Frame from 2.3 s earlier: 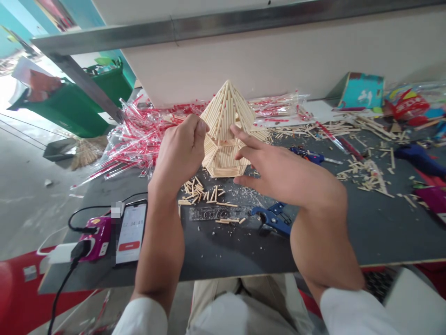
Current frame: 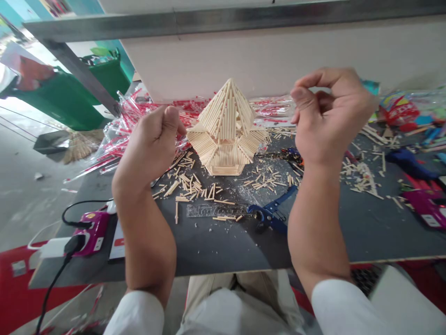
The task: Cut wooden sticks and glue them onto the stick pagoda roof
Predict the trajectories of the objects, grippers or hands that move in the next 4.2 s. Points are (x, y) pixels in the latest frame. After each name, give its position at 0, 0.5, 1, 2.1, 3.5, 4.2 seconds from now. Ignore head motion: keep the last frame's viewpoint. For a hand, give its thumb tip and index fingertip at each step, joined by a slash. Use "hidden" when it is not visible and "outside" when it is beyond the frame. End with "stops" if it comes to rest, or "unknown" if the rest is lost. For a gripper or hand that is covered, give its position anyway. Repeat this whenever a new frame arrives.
left hand: (179, 106)/(182, 137) (192, 146)/(199, 154) (214, 133)/(209, 149) (238, 143)/(238, 154) (233, 145)/(224, 149) (231, 145)/(225, 143)
right hand: (296, 84)/(295, 90) (309, 82)/(306, 77) (342, 65)/(314, 96) (239, 131)/(241, 126) (239, 132)/(236, 119) (236, 130)/(237, 115)

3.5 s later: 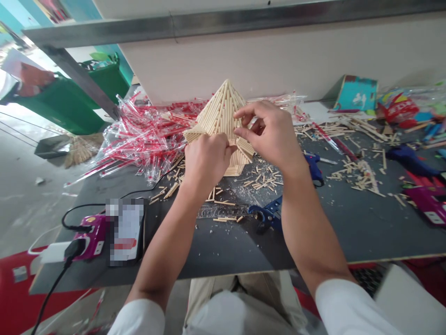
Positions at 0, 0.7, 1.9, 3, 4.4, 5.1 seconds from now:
short wooden stick: (236, 124) (235, 122) (237, 119) (238, 117) (233, 139) (232, 139)
right hand: (238, 133)/(235, 120) (234, 131)/(236, 115) (236, 128)/(238, 112) (242, 124)/(236, 113) (241, 141)/(240, 139) (240, 142)/(239, 138)

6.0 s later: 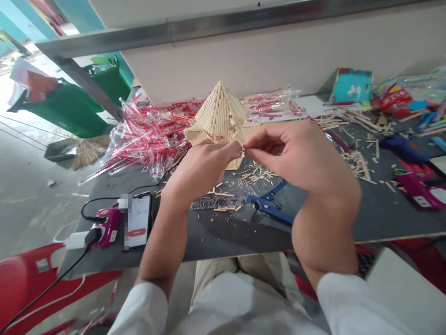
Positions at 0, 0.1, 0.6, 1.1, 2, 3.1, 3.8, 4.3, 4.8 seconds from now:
blue-handled cutters: (268, 205) (268, 205) (274, 205) (263, 204) (249, 196) (281, 197) (276, 195) stops
short wooden stick: (242, 149) (243, 157) (243, 186) (239, 184) (238, 186) (238, 178) (234, 139) (227, 137) (231, 139)
left hand: (230, 156)/(231, 161) (230, 162)/(230, 165) (241, 186)/(247, 192) (240, 188)/(242, 195) (237, 190)/(235, 200) (241, 184)/(243, 185) (235, 141)/(234, 151) (228, 137)/(226, 147) (228, 141)/(221, 154)
right hand: (249, 151)/(246, 152) (257, 164)/(257, 160) (285, 214)/(277, 194) (264, 216)/(259, 211) (253, 206)/(256, 215) (276, 204)/(297, 190) (235, 155)/(231, 131) (224, 145)/(220, 125) (229, 147)/(225, 133)

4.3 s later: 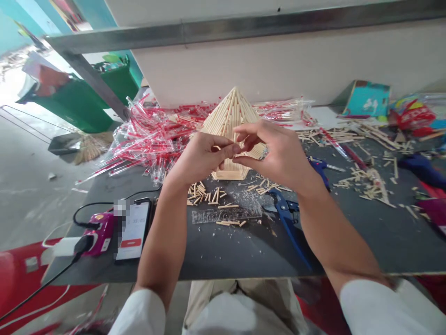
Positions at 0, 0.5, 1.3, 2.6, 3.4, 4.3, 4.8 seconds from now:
short wooden stick: (239, 149) (243, 151) (240, 154) (231, 154) (240, 150) (242, 133) (242, 133)
left hand: (241, 149)/(237, 159) (239, 153)/(230, 166) (237, 163)/(233, 172) (232, 162)/(215, 173) (243, 153)/(238, 165) (235, 131)/(230, 129) (238, 134)/(230, 126)
right hand: (235, 158)/(233, 135) (240, 160)/(237, 144) (244, 154)/(243, 148) (258, 156)/(266, 148) (241, 160)/(241, 143) (244, 145)/(240, 123) (243, 146)/(240, 123)

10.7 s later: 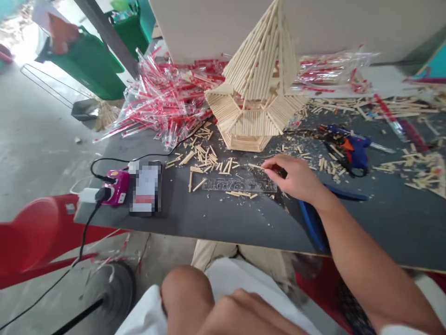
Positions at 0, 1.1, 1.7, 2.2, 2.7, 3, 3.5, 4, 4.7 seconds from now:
short wooden stick: (256, 167) (259, 164) (286, 144) (281, 63) (280, 59) (278, 58) (273, 74) (272, 76) (271, 83)
right hand: (263, 169)/(260, 168) (271, 165)/(270, 163) (282, 150)/(291, 135) (274, 73)/(292, 62) (274, 63)/(287, 62) (275, 63)/(286, 61) (276, 61)/(284, 60) (274, 61)/(284, 60) (271, 60)/(285, 61)

